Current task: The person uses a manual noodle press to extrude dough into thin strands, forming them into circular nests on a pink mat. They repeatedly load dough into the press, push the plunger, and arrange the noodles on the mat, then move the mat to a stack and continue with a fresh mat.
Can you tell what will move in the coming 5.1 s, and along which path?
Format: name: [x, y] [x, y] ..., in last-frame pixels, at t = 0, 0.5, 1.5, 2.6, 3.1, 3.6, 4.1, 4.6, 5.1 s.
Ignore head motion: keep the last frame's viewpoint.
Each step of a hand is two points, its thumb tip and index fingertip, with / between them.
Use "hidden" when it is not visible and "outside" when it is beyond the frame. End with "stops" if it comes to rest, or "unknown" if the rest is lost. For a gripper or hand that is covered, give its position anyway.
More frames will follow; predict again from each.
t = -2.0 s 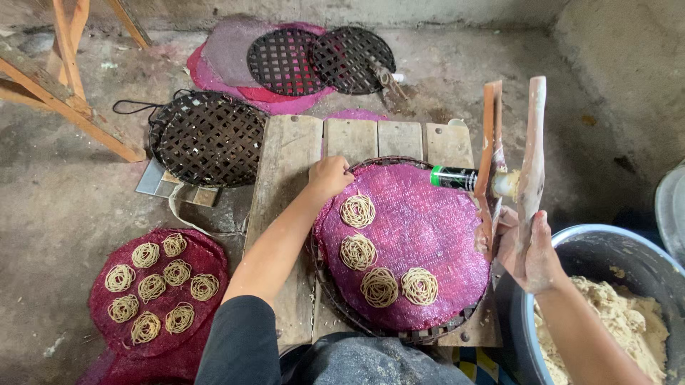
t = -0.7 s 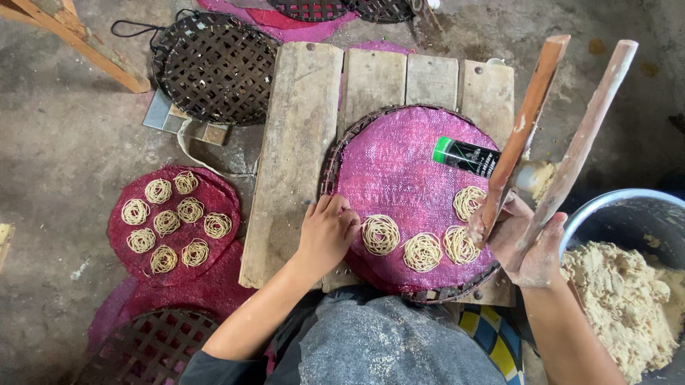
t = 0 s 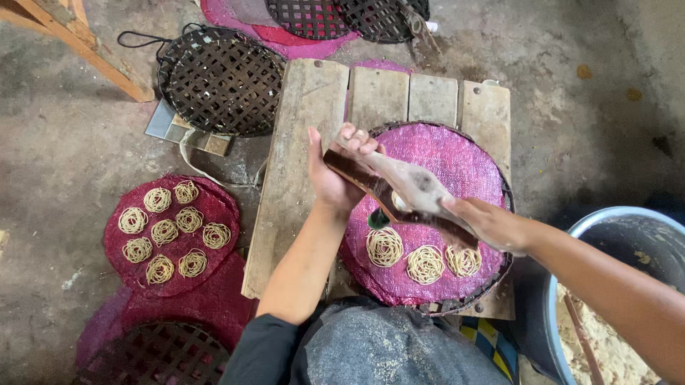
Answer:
wooden noodle press: [405, 197] [403, 177] [404, 163] [417, 129] [422, 123] [422, 129] [449, 129] [517, 337] [624, 314]
left hand: [303, 126]/[344, 137] [310, 124]/[337, 136] [362, 154]/[372, 162] [335, 72]/[357, 90] [344, 67]/[366, 81] [380, 101]/[394, 119] [401, 159]/[403, 131] [491, 338]/[516, 324] [566, 277]/[579, 290]
right hand: [446, 201]/[440, 234] [433, 185]/[455, 215] [437, 172]/[430, 180] [449, 136]/[462, 159] [454, 132]/[467, 153] [450, 141]/[449, 147] [468, 160]/[465, 149] [587, 373]/[572, 350] outside

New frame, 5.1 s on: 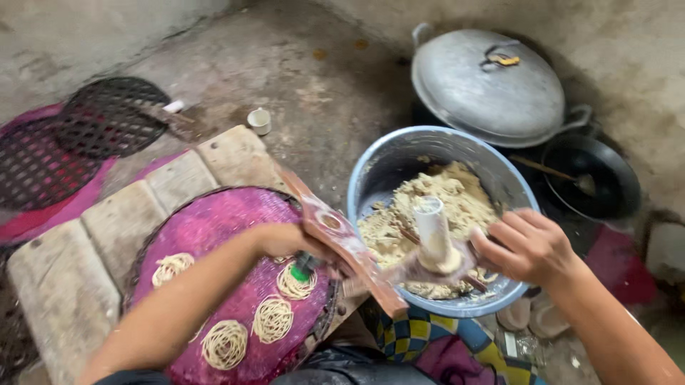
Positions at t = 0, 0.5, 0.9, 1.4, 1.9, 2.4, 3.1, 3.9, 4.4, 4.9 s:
wooden noodle press: [380, 251] [362, 211] [354, 205] [377, 168] [387, 201] [386, 197] [363, 171] [363, 166] [398, 206] [376, 187]
long wooden dough spatula: [455, 273] [457, 229] [458, 199] [423, 220] [452, 207] [455, 233] [430, 216] [434, 259] [454, 219] [446, 212]
left hand: [330, 260]/[355, 254] [351, 232]/[357, 234] [343, 234]/[349, 232] [372, 199]/[378, 191] [387, 238]/[370, 165] [395, 235]/[363, 160] [373, 198]/[374, 189] [376, 187]/[376, 182] [401, 234]/[402, 184] [380, 220]/[382, 187]
right hand: [471, 246]/[473, 233] [428, 245]/[433, 241] [477, 224]/[471, 203] [420, 230]/[416, 211] [451, 214]/[444, 214] [435, 214]/[438, 204] [435, 220]/[435, 215] [436, 269]/[425, 263] [429, 226]/[432, 225] [444, 218]/[447, 207]

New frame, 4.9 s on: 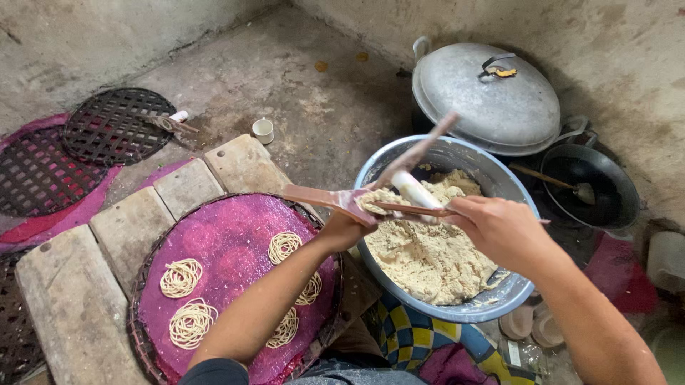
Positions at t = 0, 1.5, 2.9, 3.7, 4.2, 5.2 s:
wooden noodle press: [380, 192] [356, 198] [328, 246] [185, 313] [238, 290] [220, 272]
long wooden dough spatula: [449, 214] [444, 213] [442, 244] stops
left hand: [384, 225]/[386, 193] [360, 224]/[342, 174] [312, 294]/[330, 270] [213, 330]/[213, 306] [108, 298]/[125, 266] [97, 256]/[113, 253]
right hand: [447, 221]/[450, 211] [433, 224]/[430, 217] [371, 217]/[364, 160] [220, 306]/[186, 248] [303, 267]/[308, 286] [259, 261]/[282, 270]

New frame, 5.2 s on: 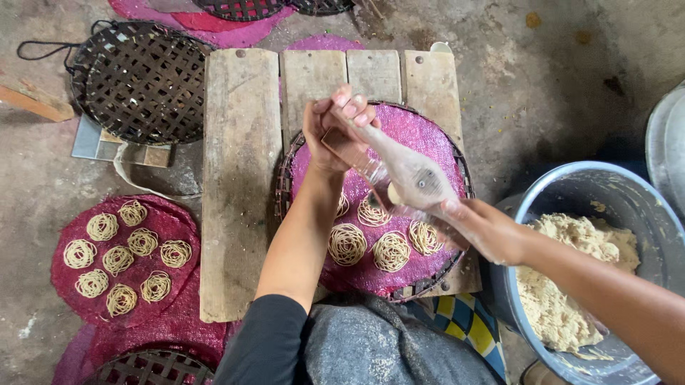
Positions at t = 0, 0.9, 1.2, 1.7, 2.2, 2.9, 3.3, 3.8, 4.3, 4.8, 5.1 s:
wooden noodle press: [405, 187] [430, 171] [494, 171] [541, 179] [532, 183] [529, 183] [528, 183] [526, 183] [525, 178] [524, 180] [516, 175]
round woven tray with pink mat: [374, 200] [374, 200] [374, 200] [374, 200] [374, 200] [374, 200] [374, 200] [374, 200] [374, 202] [364, 190] [326, 158]
left hand: [321, 101]/[336, 108] [373, 172]/[382, 161] [381, 212]/[388, 205] [402, 222]/[398, 219] [402, 227]/[401, 225] [400, 222]/[398, 221] [393, 212]/[393, 208] [367, 222]/[388, 212] [332, 110]/[329, 104] [299, 102]/[293, 84] [222, 142]/[207, 119]
right hand: [446, 202]/[438, 217] [469, 194]/[457, 193] [545, 218]/[479, 200] [586, 237]/[503, 204] [576, 238]/[496, 204] [576, 239]/[493, 209] [575, 238]/[493, 209] [572, 238]/[490, 209] [569, 234]/[489, 204] [567, 234]/[489, 205] [558, 230]/[485, 201]

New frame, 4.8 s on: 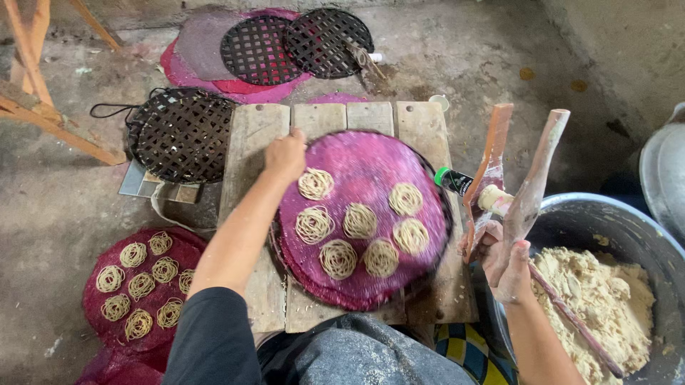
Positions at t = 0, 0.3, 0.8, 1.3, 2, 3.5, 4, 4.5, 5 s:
wooden noodle press: [493, 200] [489, 197] [410, 206] [361, 191] [341, 184] [345, 146] [332, 136] [335, 130] [356, 121]
round woven tray with pink mat: [362, 219] [327, 190] [361, 214] stops
left hand: [302, 141]/[297, 127] [236, 173]/[227, 155] [288, 212]/[275, 178] [282, 135]/[299, 133] [265, 132]/[284, 134] [248, 89]/[277, 98] [236, 86]/[266, 97] [244, 83]/[270, 84] [313, 135]/[319, 135]
right hand: [532, 246]/[469, 227] [526, 245]/[467, 224] [459, 221]/[421, 233] [403, 196]/[407, 212] [368, 187]/[384, 222] [376, 148]/[386, 172] [358, 139]/[377, 164] [366, 132]/[386, 159] [379, 133]/[381, 137]

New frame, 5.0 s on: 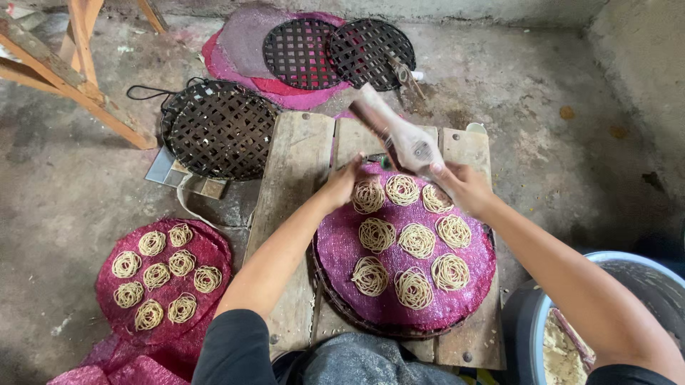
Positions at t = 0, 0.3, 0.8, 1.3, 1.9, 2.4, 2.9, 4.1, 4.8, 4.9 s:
wooden noodle press: [409, 150] [397, 172] [344, 205] [343, 206] [360, 187] [402, 183] [446, 195] [517, 167] [503, 157] [486, 157]
left hand: [362, 158]/[364, 156] [328, 152]/[350, 134] [255, 158]/[285, 171] [260, 166]/[283, 175] [312, 175]/[341, 185] [323, 238]/[332, 227] [333, 231]/[335, 224] [318, 254]/[312, 243] [324, 265]/[316, 254] [325, 264]/[318, 252]
right hand: [434, 167]/[431, 168] [427, 187]/[418, 199] [374, 207]/[393, 236] [373, 206]/[394, 235] [386, 195]/[388, 195] [435, 205]/[419, 212] [480, 235]/[450, 217] [533, 203]/[496, 200] [500, 180]/[526, 180] [485, 180]/[513, 179]

